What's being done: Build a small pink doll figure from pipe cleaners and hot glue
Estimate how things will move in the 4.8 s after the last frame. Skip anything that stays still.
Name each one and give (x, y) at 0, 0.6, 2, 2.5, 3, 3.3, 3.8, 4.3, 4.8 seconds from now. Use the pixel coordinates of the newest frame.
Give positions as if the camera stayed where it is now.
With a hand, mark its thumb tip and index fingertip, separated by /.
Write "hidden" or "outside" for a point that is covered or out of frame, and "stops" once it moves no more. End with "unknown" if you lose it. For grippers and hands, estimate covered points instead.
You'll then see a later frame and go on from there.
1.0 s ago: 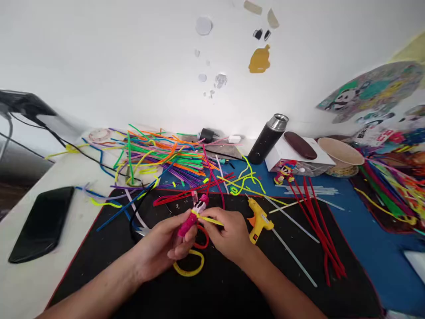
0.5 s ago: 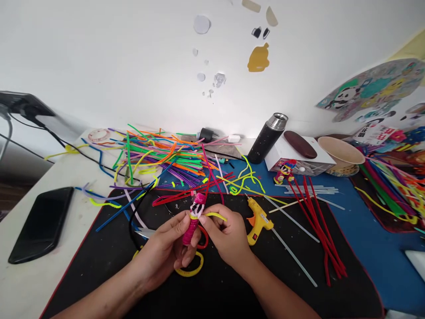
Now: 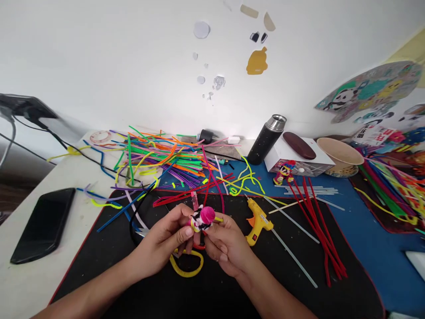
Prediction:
pink pipe cleaner doll: (201, 221) (200, 226) (204, 205) (203, 205) (203, 209) (202, 211) (201, 214) stops
yellow pipe cleaner piece: (217, 220) (213, 220) (204, 202) (204, 202) (203, 207) (201, 211) stops
left hand: (193, 226)/(195, 226) (195, 227)/(193, 228) (206, 207)/(201, 207) (208, 210)/(200, 208) (193, 205)/(189, 198) (190, 211)/(200, 182) (195, 212)/(208, 191) (194, 212)/(208, 191) (191, 213)/(208, 194)
right hand: (203, 222)/(204, 229) (199, 226)/(201, 227) (208, 202)/(206, 204) (206, 205)/(203, 208) (205, 209)/(204, 214) (204, 213)/(204, 218) (203, 214)/(203, 219) stops

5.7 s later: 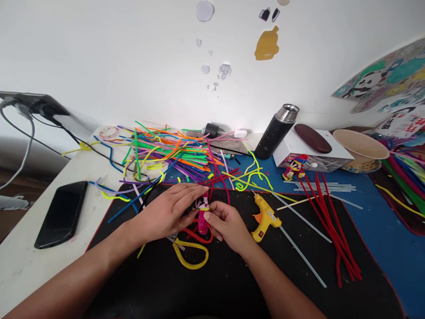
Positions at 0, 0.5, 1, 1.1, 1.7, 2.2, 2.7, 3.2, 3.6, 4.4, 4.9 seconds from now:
pink pipe cleaner doll: (203, 214) (203, 213) (208, 200) (209, 200) (206, 202) (207, 202) (196, 194) (197, 200) (200, 203) (202, 207) (205, 234)
yellow pipe cleaner piece: (205, 210) (205, 209) (210, 200) (210, 199) (206, 201) (207, 201) (210, 197) (205, 201) (205, 202) (202, 211) (221, 251)
left hand: (195, 208)/(211, 190) (195, 207)/(212, 190) (197, 203)/(198, 197) (203, 206)/(204, 202) (206, 204)/(203, 204) (208, 206)/(204, 206) (194, 196)/(199, 202) (194, 200)/(198, 208) (198, 203)/(202, 212) (204, 217)/(204, 217) (190, 228)/(209, 224)
right hand: (202, 212)/(207, 217) (202, 212)/(207, 217) (208, 202)/(214, 208) (208, 202)/(213, 208) (210, 199)/(210, 207) (211, 200)/(213, 207) (223, 192)/(220, 198) (213, 203)/(212, 198) (208, 206)/(205, 204) (206, 207)/(206, 218) (204, 227)/(208, 233)

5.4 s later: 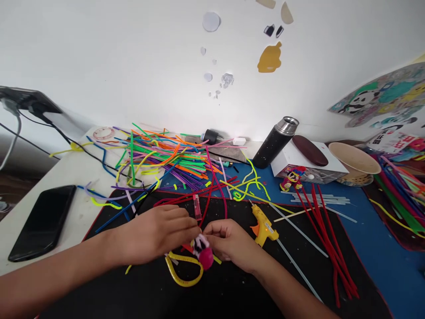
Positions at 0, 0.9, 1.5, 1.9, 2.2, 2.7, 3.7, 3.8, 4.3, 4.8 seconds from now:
pink pipe cleaner doll: (202, 248) (194, 221) (194, 226) (195, 226) (196, 236) (198, 232) (159, 192) (160, 192) (149, 188) (122, 174)
yellow pipe cleaner piece: (216, 259) (202, 222) (197, 222) (193, 229) (219, 254) (192, 237) (175, 188) (174, 188) (165, 181) (141, 165)
scissors with red and yellow handles: (174, 254) (174, 254) (174, 254) (174, 254) (174, 254) (174, 254) (173, 250) (172, 251) (173, 268) (211, 238)
left hand: (189, 240)/(204, 240) (197, 222)/(197, 229) (199, 228)/(193, 241) (194, 232)/(196, 232) (187, 240)/(195, 240) (190, 240)/(192, 244) (158, 192)/(163, 202) (158, 193)/(162, 203) (147, 189)/(153, 199) (117, 179)/(129, 184)
right hand: (195, 238)/(202, 245) (207, 228)/(206, 221) (203, 228)/(201, 230) (196, 230)/(198, 234) (197, 241)/(200, 243) (194, 241)/(199, 241) (182, 262)/(179, 242) (183, 262)/(179, 244) (170, 310)/(169, 258) (213, 240)/(204, 228)

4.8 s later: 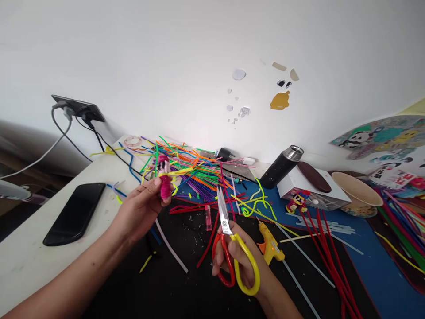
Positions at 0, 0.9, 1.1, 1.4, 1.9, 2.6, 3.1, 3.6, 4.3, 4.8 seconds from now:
pink pipe cleaner doll: (164, 177) (206, 201) (209, 206) (212, 209) (213, 211) (215, 211) (216, 211) (215, 211) (196, 201) (199, 211)
yellow pipe cleaner piece: (179, 172) (221, 197) (224, 203) (226, 205) (227, 207) (229, 205) (232, 204) (232, 204) hidden hidden
scissors with red and yellow handles: (229, 241) (222, 242) (224, 242) (223, 240) (224, 239) (226, 239) (228, 240) (225, 238) (210, 248) (200, 253)
left hand: (163, 181)/(166, 187) (210, 203)/(204, 207) (213, 209)/(207, 212) (217, 213)/(210, 215) (217, 215)/(213, 218) (220, 215)/(216, 220) (221, 217)/(216, 219) (220, 216)/(214, 217) (197, 202)/(196, 213) (200, 211)/(199, 222)
right hand: (232, 242)/(220, 234) (211, 239)/(207, 235) (211, 236)/(208, 234) (211, 234)/(208, 238) (210, 234)/(213, 242) (211, 234)/(216, 242) (213, 232)/(220, 243) (214, 229)/(221, 241) (201, 252)/(205, 240) (207, 240)/(203, 242)

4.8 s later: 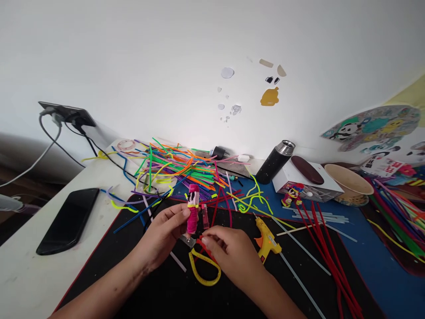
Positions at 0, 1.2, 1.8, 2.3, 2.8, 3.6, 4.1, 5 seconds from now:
pink pipe cleaner doll: (193, 209) (210, 232) (208, 228) (208, 227) (209, 226) (211, 228) (213, 223) (208, 219)
left hand: (193, 209)/(194, 220) (213, 236)/(216, 236) (211, 229)/(215, 231) (211, 230)/(213, 230) (211, 230)/(213, 229) (215, 231)/(219, 233) (215, 226)/(212, 226) (214, 220)/(209, 224)
right hand: (203, 238)/(200, 241) (214, 228)/(215, 229) (218, 220)/(211, 223) (214, 222)/(209, 223) (215, 221)/(210, 224) (216, 223)/(211, 225) (219, 221)/(212, 225) (205, 232)/(209, 238)

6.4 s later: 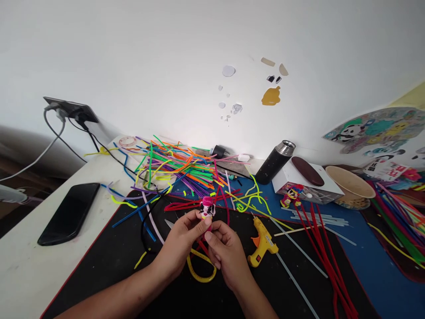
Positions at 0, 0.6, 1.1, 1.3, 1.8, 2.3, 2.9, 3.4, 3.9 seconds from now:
pink pipe cleaner doll: (207, 216) (207, 219) (202, 220) (203, 225) (208, 233) (208, 236) (207, 233) (205, 234) (203, 232)
left hand: (212, 218)/(208, 223) (211, 224)/(204, 224) (205, 224)/(199, 225) (207, 230)/(201, 231) (213, 240)/(205, 241) (211, 244)/(204, 246) (211, 240)/(203, 241) (210, 241)/(202, 244) (205, 236)/(201, 239)
right hand: (206, 230)/(207, 235) (207, 231)/(208, 237) (219, 220)/(212, 224) (224, 212)/(217, 215) (219, 212)/(215, 217) (218, 216)/(218, 224) (217, 215)/(214, 220) (212, 216)/(214, 220) (221, 209)/(214, 213)

